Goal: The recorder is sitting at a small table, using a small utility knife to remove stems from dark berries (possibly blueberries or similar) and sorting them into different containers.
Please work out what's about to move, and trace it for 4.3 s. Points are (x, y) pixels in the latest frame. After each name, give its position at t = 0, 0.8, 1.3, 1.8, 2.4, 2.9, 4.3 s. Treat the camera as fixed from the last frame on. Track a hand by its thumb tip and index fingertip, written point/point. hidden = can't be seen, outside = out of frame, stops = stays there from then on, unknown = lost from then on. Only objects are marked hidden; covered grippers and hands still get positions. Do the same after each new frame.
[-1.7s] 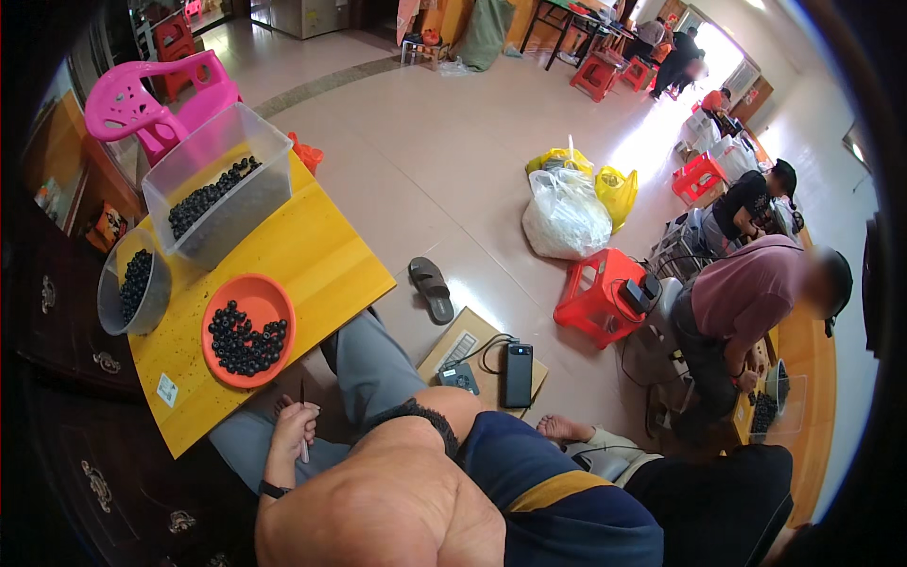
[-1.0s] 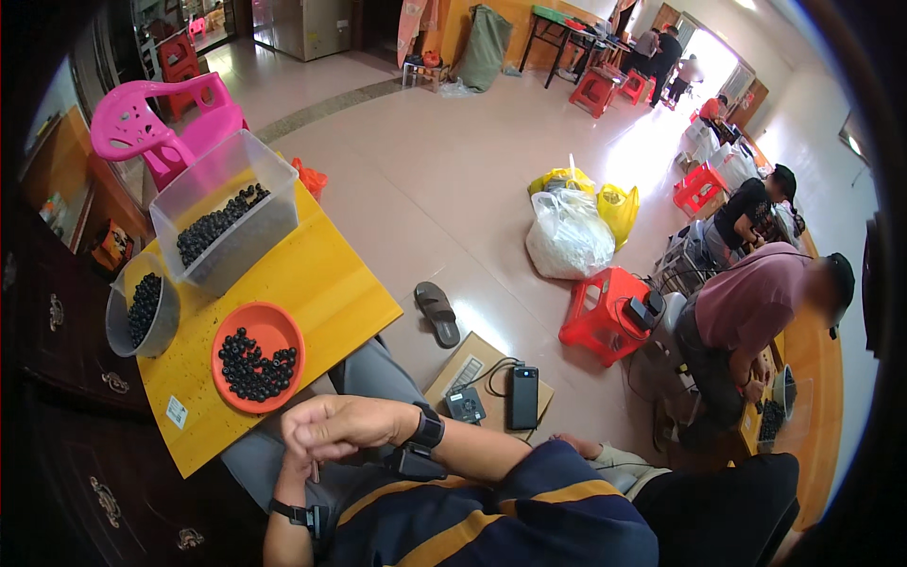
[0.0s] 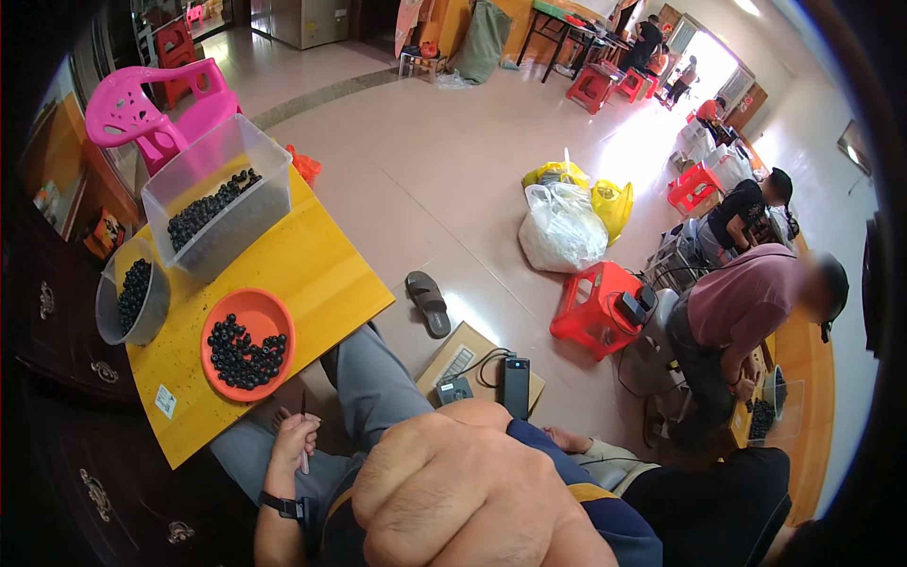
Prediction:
right hand: outside (289, 489)/(289, 479) (332, 427)/(335, 440) (324, 423)/(326, 433) (321, 415)/(331, 429) (321, 414)/(326, 421) (323, 409)/(324, 415)

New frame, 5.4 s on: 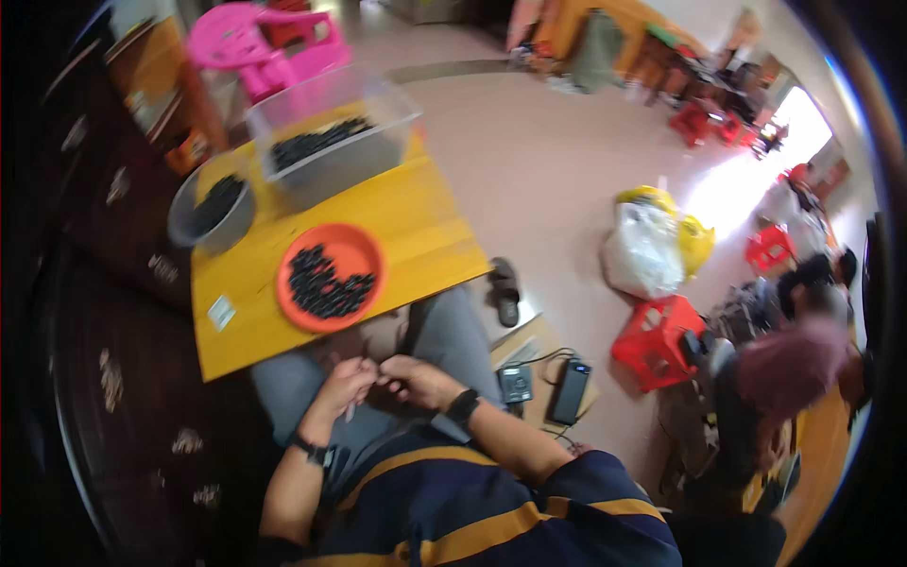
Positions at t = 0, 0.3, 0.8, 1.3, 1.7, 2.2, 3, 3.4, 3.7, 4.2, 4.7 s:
small utility knife: (354, 394) (372, 371) (388, 372) (389, 374) (390, 374) (384, 370) (214, 246) (279, 316) (265, 337) (252, 337) (260, 325)
left hand: (371, 377)/(370, 379) (382, 381)/(374, 385) (401, 383)/(378, 382) (406, 383)/(381, 383) (404, 382)/(380, 385) (400, 382)/(381, 375) (236, 253)/(231, 257) (295, 326)/(289, 331) (283, 329)/(282, 340) (266, 307)/(266, 326) (272, 296)/(272, 310)
right hand: (382, 366)/(380, 372) (407, 355)/(398, 359) (409, 362)/(406, 365) (406, 367)/(403, 364) (405, 368)/(401, 368) (401, 361)/(396, 364) (403, 370)/(387, 370) (417, 356)/(402, 363) (441, 326)/(426, 332) (473, 317)/(460, 325) (513, 317)/(497, 325)

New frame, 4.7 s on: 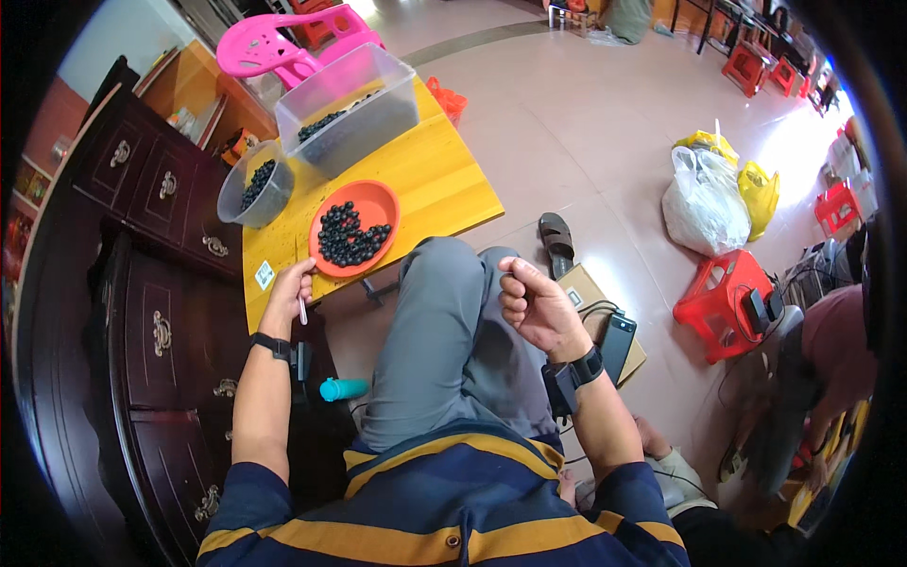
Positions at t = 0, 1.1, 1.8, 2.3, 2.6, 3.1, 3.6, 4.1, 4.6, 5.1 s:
small utility knife: (300, 283) (302, 282) (301, 288) (286, 276) (344, 277) (341, 273) (344, 271) (366, 280) stops
dark berry: hidden (431, 214) (385, 263) (366, 285) (368, 283) (371, 281) (373, 281) (376, 285) (378, 287) (385, 289)
left hand: (310, 257)/(311, 270) (316, 257)/(316, 272) (314, 269)/(317, 277) (305, 270)/(307, 273) (359, 281)/(356, 274) (360, 278)/(365, 281) (362, 281)/(367, 280) (382, 292)/(364, 283) stops
right hand: (521, 259)/(503, 267) (449, 191)/(420, 207) (374, 276)/(362, 283) (374, 278)/(363, 280) (376, 277)/(366, 280) (379, 272)/(377, 274) (383, 271)/(379, 275) (383, 272)/(373, 274) (385, 275)/(377, 276) (389, 279)/(384, 279)

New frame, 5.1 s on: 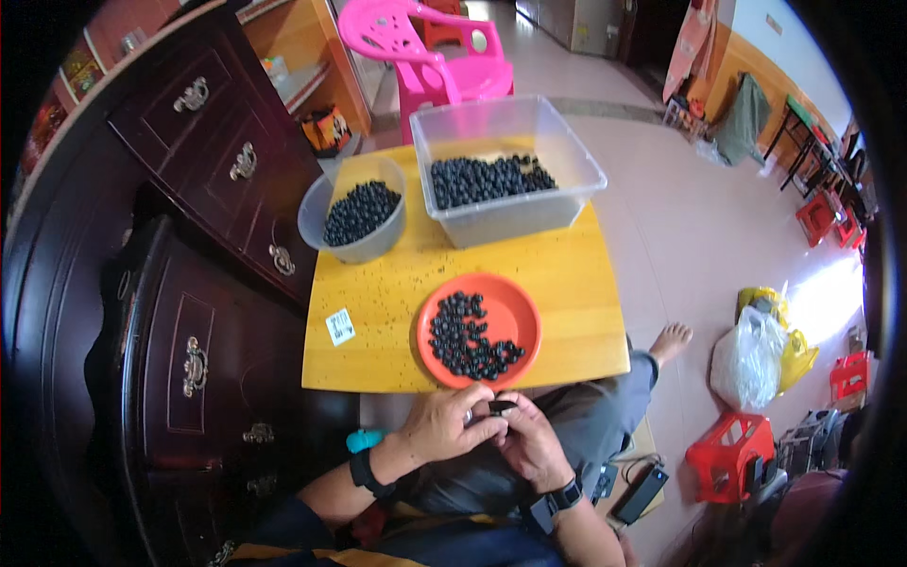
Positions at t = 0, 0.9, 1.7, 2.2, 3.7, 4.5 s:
small utility knife: (489, 408) (359, 234) (506, 406) (502, 408) (489, 434) (492, 409)
left hand: (501, 422)/(488, 407) (376, 254)/(365, 246) (502, 418)/(504, 397) (494, 416)/(497, 400) (497, 422)/(497, 412) (510, 434)/(484, 407)

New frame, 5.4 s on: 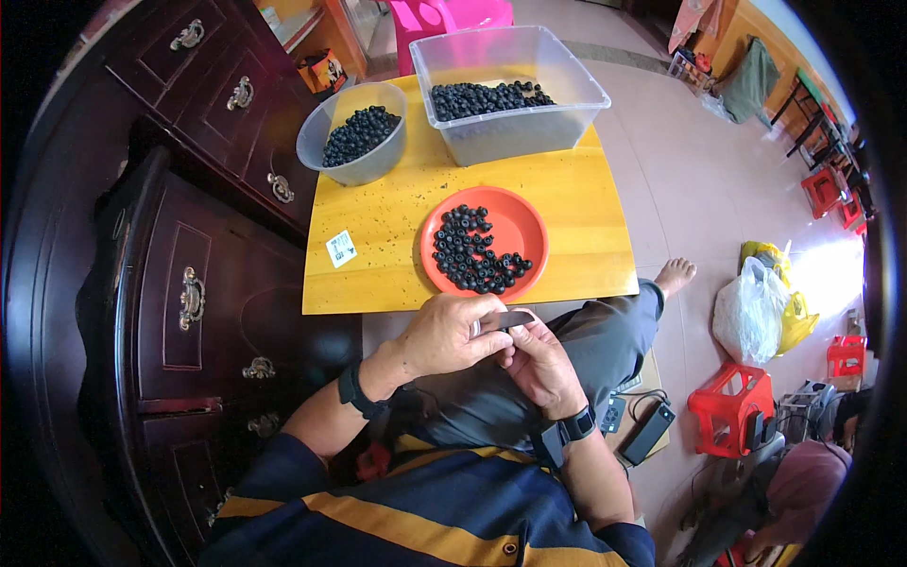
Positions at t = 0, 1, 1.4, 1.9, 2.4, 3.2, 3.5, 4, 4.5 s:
left hand: (507, 338)/(502, 317) (509, 346)/(512, 323) (508, 331)/(510, 315) (509, 333)/(515, 311) (514, 331)/(525, 319) (520, 338)/(495, 319) (521, 339)/(497, 319) (518, 342)/(491, 331) (513, 330)/(503, 312)
right hand: (520, 322)/(510, 318) (511, 340)/(500, 301) (526, 318)/(498, 312) (522, 318)/(508, 310) (529, 323)/(517, 314) stops

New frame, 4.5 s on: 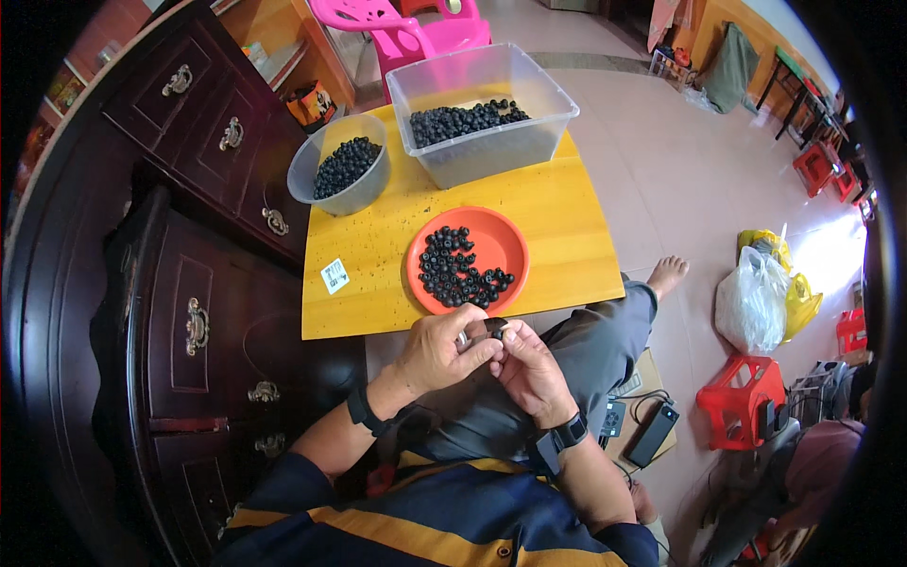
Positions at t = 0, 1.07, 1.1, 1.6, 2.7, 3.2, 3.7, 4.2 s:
small utility knife: (482, 329) (486, 317) (485, 316) (339, 168) (396, 234) (404, 230) (391, 227) (389, 226)
left hand: (498, 343)/(488, 326) (502, 343)/(503, 334) (500, 342)/(501, 332) (361, 172)/(351, 165) (390, 247)/(389, 231) (395, 243)/(395, 233) (385, 241)/(386, 229) (382, 238)/(381, 228)
right hand: (513, 330)/(506, 329) (514, 336)/(509, 333) (513, 336)/(507, 333) (511, 336)/(500, 328) (561, 223)/(561, 218) (583, 240)/(592, 230) (592, 286)/(587, 288) (599, 300)/(587, 298)

